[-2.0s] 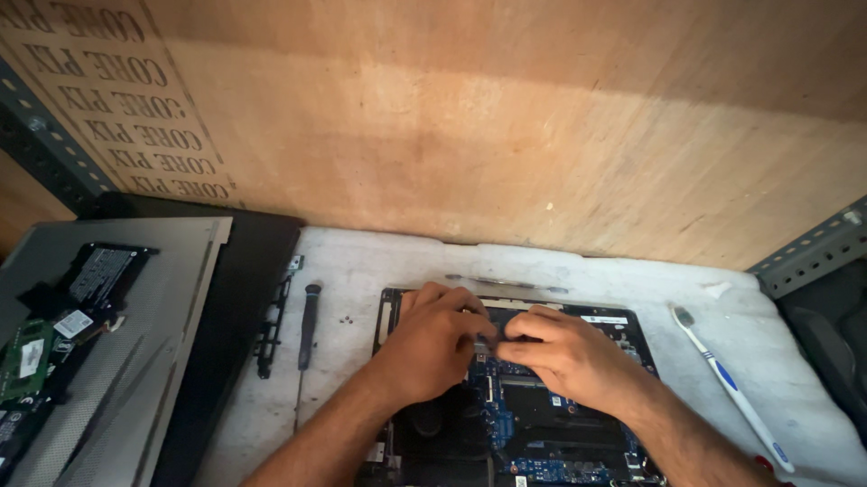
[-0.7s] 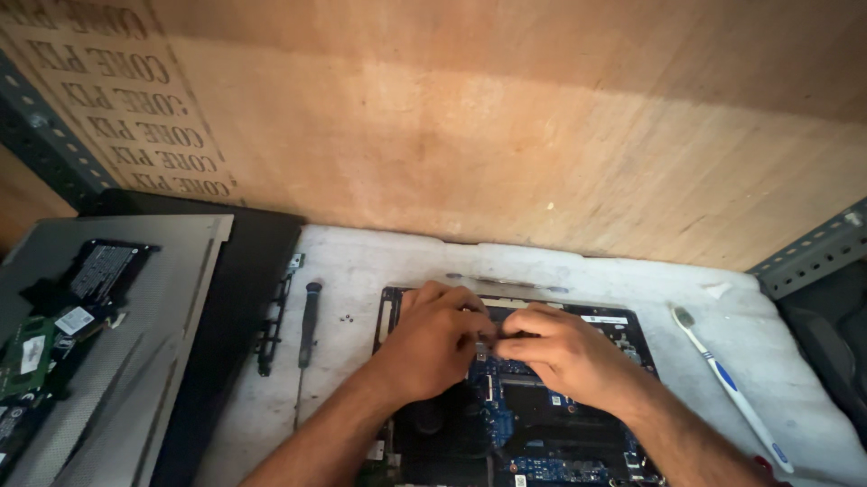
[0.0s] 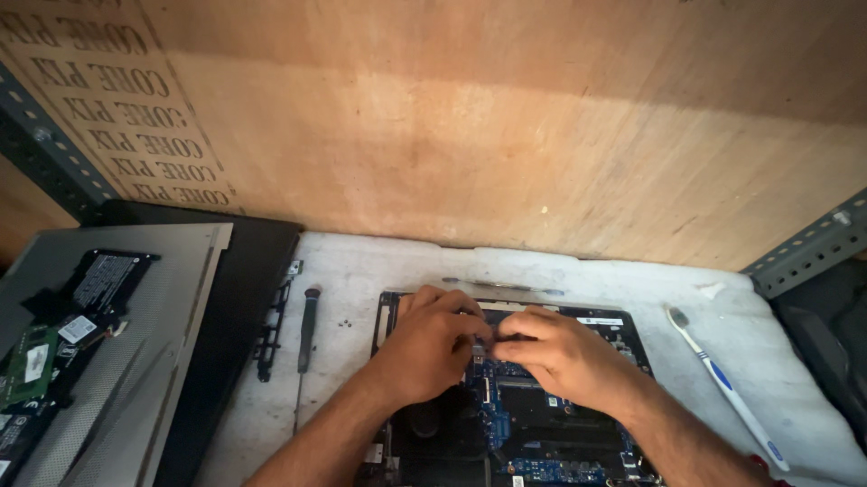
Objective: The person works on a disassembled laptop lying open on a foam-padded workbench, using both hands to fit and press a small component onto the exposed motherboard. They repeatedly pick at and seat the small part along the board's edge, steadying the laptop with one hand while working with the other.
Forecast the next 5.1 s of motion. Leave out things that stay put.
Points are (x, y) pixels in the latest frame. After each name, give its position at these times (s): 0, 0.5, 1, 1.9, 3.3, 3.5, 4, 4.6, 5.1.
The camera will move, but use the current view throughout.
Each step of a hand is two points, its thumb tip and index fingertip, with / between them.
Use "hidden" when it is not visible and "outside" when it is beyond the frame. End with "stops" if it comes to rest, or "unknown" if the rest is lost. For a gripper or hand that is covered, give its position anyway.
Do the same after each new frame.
small flat ribbon cable: (480, 348) (481, 348) (481, 348) (481, 348) (507, 340) (508, 344) (512, 344) (509, 346) (491, 346)
left hand: (463, 350)/(486, 342) (464, 350)/(486, 343) (467, 350)/(487, 342) (470, 350)/(488, 343) (500, 345)/(497, 334) (501, 349)/(497, 335) (499, 347)/(499, 339) (497, 348)/(500, 337) (471, 340)/(489, 336)
right hand: (514, 362)/(496, 355) (513, 363)/(496, 352) (511, 361)/(497, 353) (512, 363)/(498, 356) (518, 347)/(514, 329) (521, 350)/(517, 332) (526, 348)/(522, 333) (523, 351)/(518, 336) (519, 360)/(509, 351)

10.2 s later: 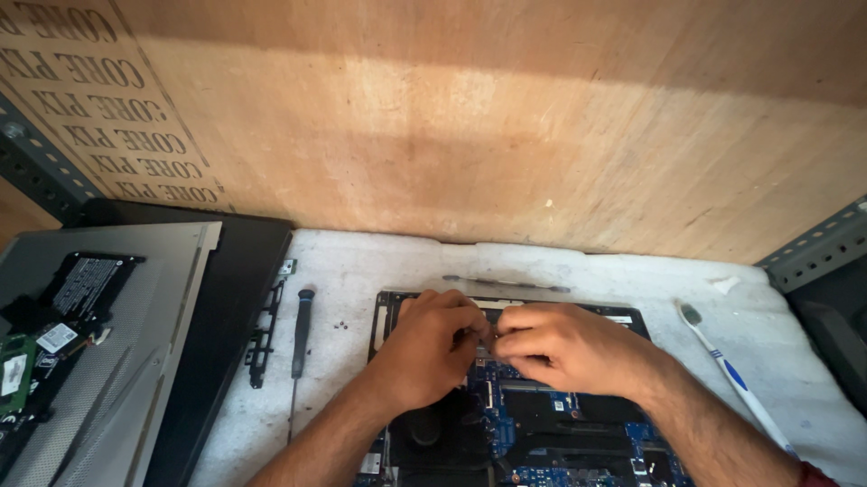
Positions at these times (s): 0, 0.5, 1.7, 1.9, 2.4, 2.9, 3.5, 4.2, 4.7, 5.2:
left hand: (472, 342)/(484, 345) (473, 343)/(485, 347) (480, 363)/(493, 363) (478, 358)/(490, 358) (472, 351)/(476, 356) (476, 368)/(488, 366) (480, 391)/(485, 384) (475, 359)/(490, 356) (473, 362)/(480, 348) (489, 372)/(481, 346)
right hand: (513, 366)/(501, 359) (514, 366)/(501, 359) (523, 358)/(502, 361) (529, 357)/(502, 360) (532, 365)/(504, 368) (535, 362)/(504, 365) (538, 364)/(505, 363) (538, 360)/(503, 363) (530, 364)/(503, 368) (529, 360)/(502, 365)

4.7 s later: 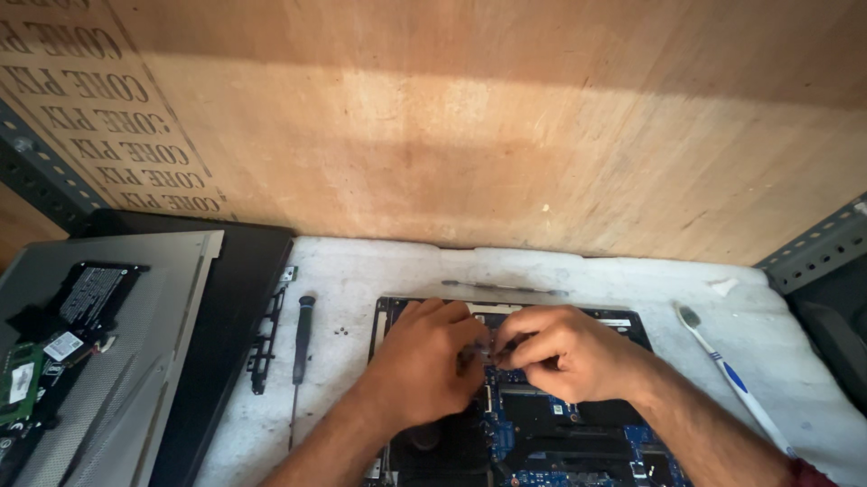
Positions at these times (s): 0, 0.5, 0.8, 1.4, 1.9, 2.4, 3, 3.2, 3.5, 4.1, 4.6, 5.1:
left hand: (473, 366)/(479, 353) (489, 376)/(480, 350) (476, 365)/(484, 353) (476, 371)/(502, 357) (474, 370)/(502, 364) (473, 369)/(503, 363) (476, 368)/(497, 362) (477, 367)/(498, 362) (476, 367)/(495, 362) (475, 368)/(494, 362) (476, 368)/(493, 363) (482, 363)/(491, 357)
right hand: (530, 367)/(502, 372) (528, 364)/(502, 369) (533, 364)/(500, 366) (533, 354)/(517, 359) (536, 358)/(520, 364) (538, 359)/(521, 362) (531, 366)/(512, 365) (528, 370)/(508, 367) (528, 373)/(506, 365) (530, 374)/(505, 364) (505, 374)/(501, 364) (506, 377)/(500, 364)

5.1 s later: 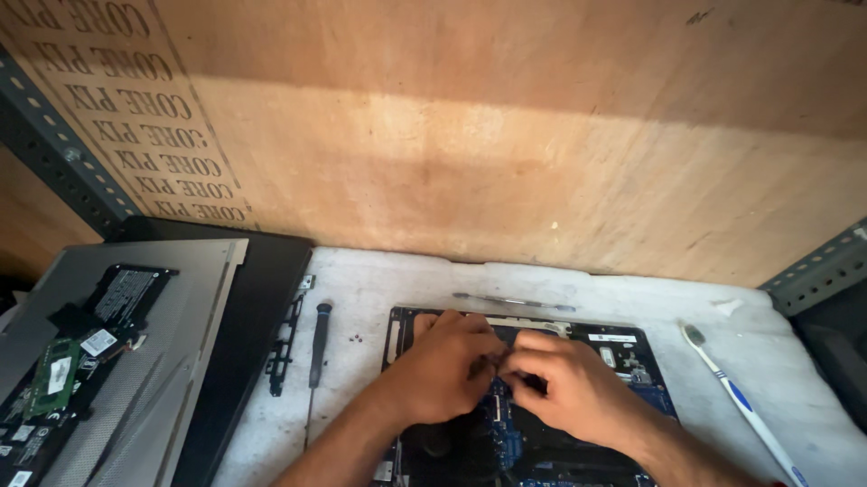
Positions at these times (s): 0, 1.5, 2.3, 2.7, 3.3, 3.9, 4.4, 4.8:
small flat ribbon cable: (499, 363) (507, 371) (517, 368) (508, 368) (503, 369) (501, 371) (502, 371) hidden
left hand: (490, 375)/(498, 369) (487, 379)/(497, 379) (485, 386)/(502, 382) (481, 378)/(515, 368) (483, 376)/(514, 376) stops
right hand: (513, 389)/(507, 376) (529, 391)/(516, 383) (539, 365)/(528, 363) (537, 373)/(529, 372) (539, 368)/(533, 369) stops

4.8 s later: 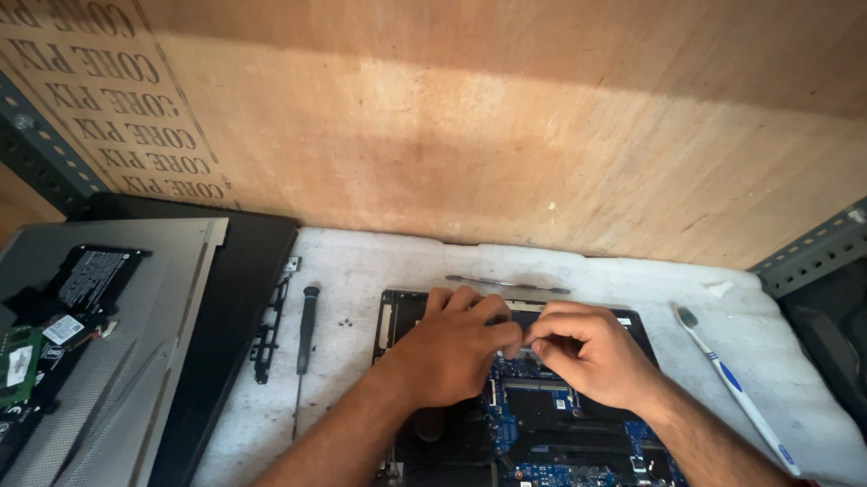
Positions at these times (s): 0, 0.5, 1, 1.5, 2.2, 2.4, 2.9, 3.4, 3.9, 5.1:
left hand: (487, 358)/(507, 357) (485, 360)/(504, 358) (479, 361)/(502, 364) (476, 361)/(495, 358) (481, 347)/(489, 351) (481, 345)/(488, 349) (484, 348)/(488, 351) (471, 334)/(475, 336) (476, 336)/(481, 336) (495, 345)/(491, 333)
right hand: (535, 348)/(532, 350) (536, 348)/(533, 350) (537, 343)/(531, 343) (535, 340)/(525, 339) (510, 374)/(511, 366) (510, 374)/(508, 359) (513, 366)/(515, 358) (515, 367)/(501, 359) (516, 355)/(509, 347) (538, 322)/(534, 328)

